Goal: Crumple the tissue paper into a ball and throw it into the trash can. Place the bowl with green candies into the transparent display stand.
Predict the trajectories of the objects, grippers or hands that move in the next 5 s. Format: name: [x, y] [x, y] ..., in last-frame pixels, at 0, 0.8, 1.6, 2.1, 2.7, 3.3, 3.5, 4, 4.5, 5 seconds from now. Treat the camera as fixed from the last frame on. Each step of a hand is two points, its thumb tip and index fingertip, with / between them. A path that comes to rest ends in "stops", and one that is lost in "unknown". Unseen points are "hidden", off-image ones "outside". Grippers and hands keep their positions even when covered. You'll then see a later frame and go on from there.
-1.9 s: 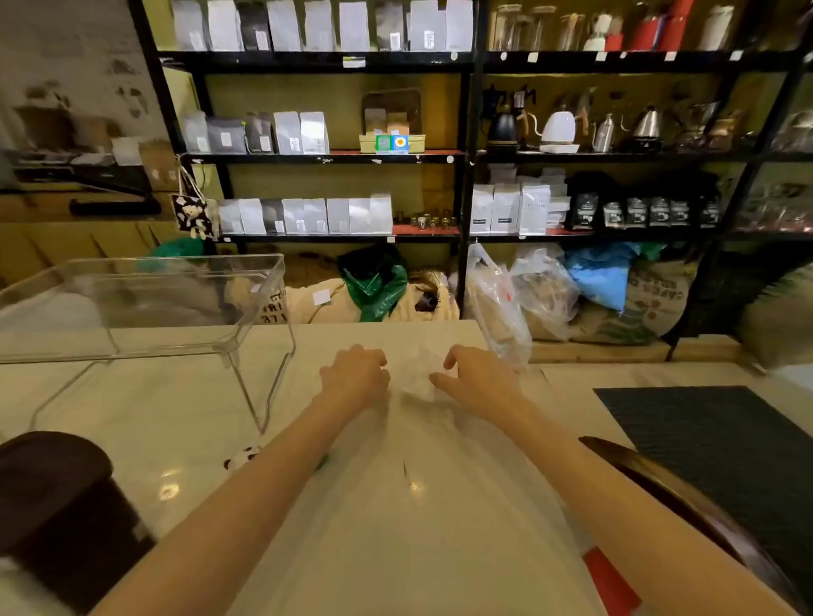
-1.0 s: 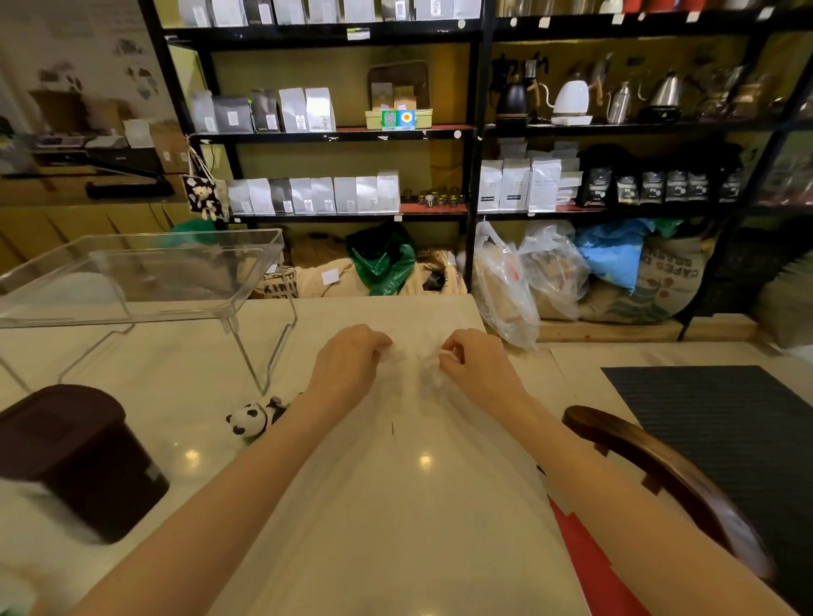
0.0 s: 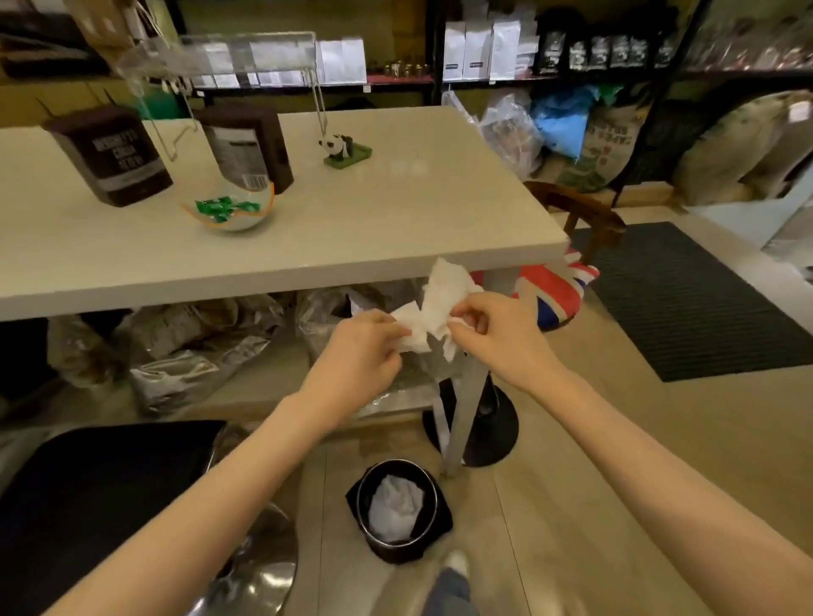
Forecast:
white tissue paper: [434, 311] [414, 474] [397, 489] [379, 461] [379, 461] hidden hidden hidden hidden hidden
bowl of green candies: [231, 210] [231, 210] [231, 210] [231, 210] [231, 210] [231, 210] [231, 210] [238, 206] [215, 81] outside
left hand: [394, 349]/[412, 324] [375, 501]/[385, 485] [386, 515]/[384, 497] [392, 444]/[391, 425] [338, 226]/[335, 211] [280, 202]/[207, 148] [270, 212]/[184, 169] [264, 214]/[185, 194] [250, 76]/[158, 45] outside
right hand: [452, 320]/[447, 316] [427, 493]/[425, 490] [413, 498]/[414, 490] [413, 447]/[411, 430] [366, 227]/[358, 204] [288, 187]/[284, 151] [269, 190]/[267, 159] [268, 187]/[263, 185] [259, 76]/[256, 82] outside

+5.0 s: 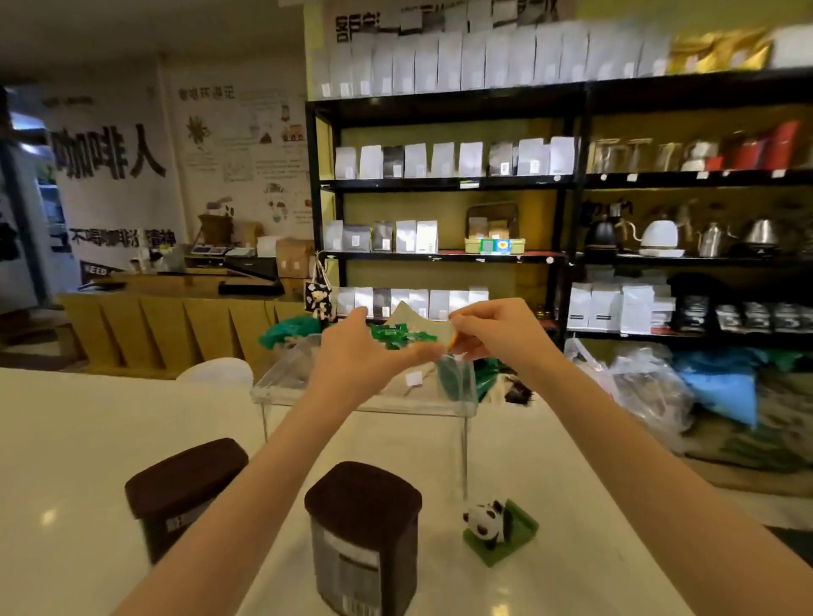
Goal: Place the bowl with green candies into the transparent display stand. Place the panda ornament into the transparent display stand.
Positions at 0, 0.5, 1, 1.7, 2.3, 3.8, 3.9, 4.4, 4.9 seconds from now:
bowl of green candies: [406, 333] [434, 326] [439, 348] stops
panda ornament on green base: [494, 527] [494, 527] [494, 527] [494, 527] [494, 527] [514, 454] [497, 414] [422, 348] [423, 364]
left hand: [453, 343]/[374, 305] [423, 332]/[414, 318] [434, 350]/[419, 339] [433, 349]/[422, 342] [468, 336]/[456, 323] [522, 458]/[507, 438] [505, 419]/[497, 396] [415, 350]/[427, 327] [419, 367]/[430, 344]
right hand: [453, 320]/[444, 321] [462, 317]/[459, 320] [462, 328]/[460, 329] [467, 334]/[467, 334] [495, 329]/[494, 335] [529, 434]/[534, 448] [522, 396]/[527, 410] [446, 352]/[455, 347] [439, 382]/[448, 357]

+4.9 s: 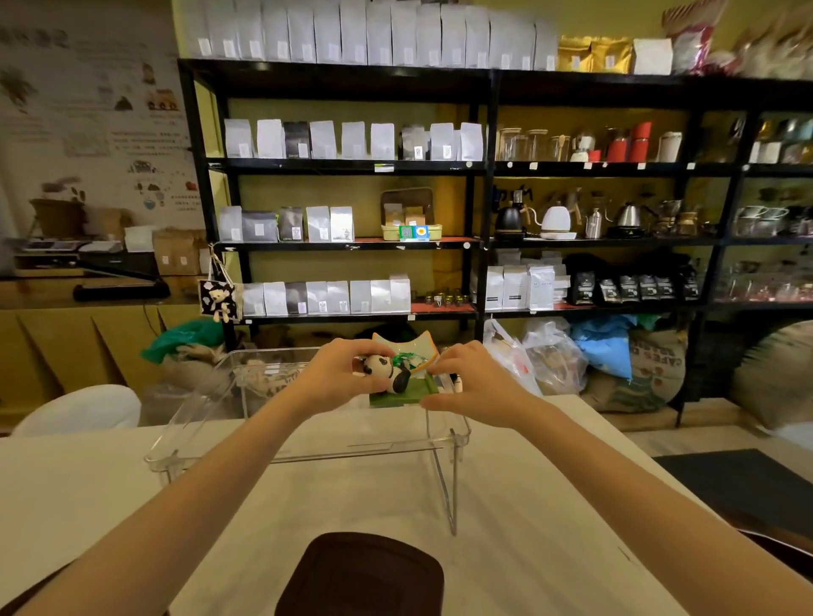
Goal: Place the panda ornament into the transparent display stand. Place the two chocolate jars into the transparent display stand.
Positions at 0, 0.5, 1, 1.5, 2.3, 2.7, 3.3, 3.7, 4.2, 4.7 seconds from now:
brown Hershey's cocoa jar: [362, 579] [362, 579] [362, 579] [362, 579] [349, 580] [346, 587] [279, 381] [249, 324] [276, 343] [263, 347]
left hand: [390, 383]/[398, 353] [397, 385]/[401, 356] [392, 379]/[395, 336] [378, 427]/[378, 390] outside/[314, 557] outside/[305, 546] [296, 412]/[218, 288] [243, 314]/[196, 245] [246, 349]/[259, 289] [233, 355]/[255, 299]
right hand: [416, 399]/[418, 365] [423, 398]/[430, 371] [422, 390]/[424, 370] [459, 605]/[444, 519] outside outside/[415, 610] [238, 475]/[315, 368] [225, 347]/[261, 301] [254, 357]/[282, 320] [256, 359]/[275, 328]

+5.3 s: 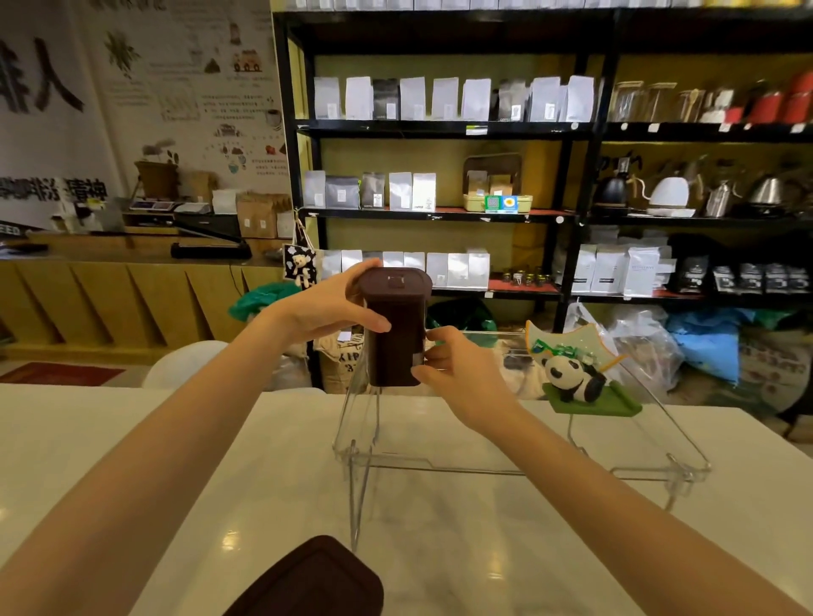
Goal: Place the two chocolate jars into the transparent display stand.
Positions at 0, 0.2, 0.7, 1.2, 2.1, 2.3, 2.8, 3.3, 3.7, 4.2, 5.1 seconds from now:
brown Hershey's cocoa jar: [311, 584] [311, 584] [311, 584] [311, 584] [301, 553] [324, 478] [415, 344] [440, 357] [452, 346] [449, 330] [446, 328]
left hand: [381, 332]/[395, 269] [387, 327]/[382, 268] [377, 348]/[363, 281] outside/[250, 534] outside/[248, 567] outside/[276, 460] [505, 362]/[418, 273] [510, 353]/[431, 292] [503, 341]/[441, 281] [474, 319]/[439, 273] [416, 336]/[372, 301]
right hand: [411, 363]/[420, 331] [410, 369]/[417, 335] [393, 595]/[385, 510] outside outside/[348, 545] [401, 594]/[378, 455] [489, 269]/[456, 301] [491, 300]/[470, 312] [494, 291]/[477, 302] [488, 279]/[470, 287] [487, 278]/[475, 285]

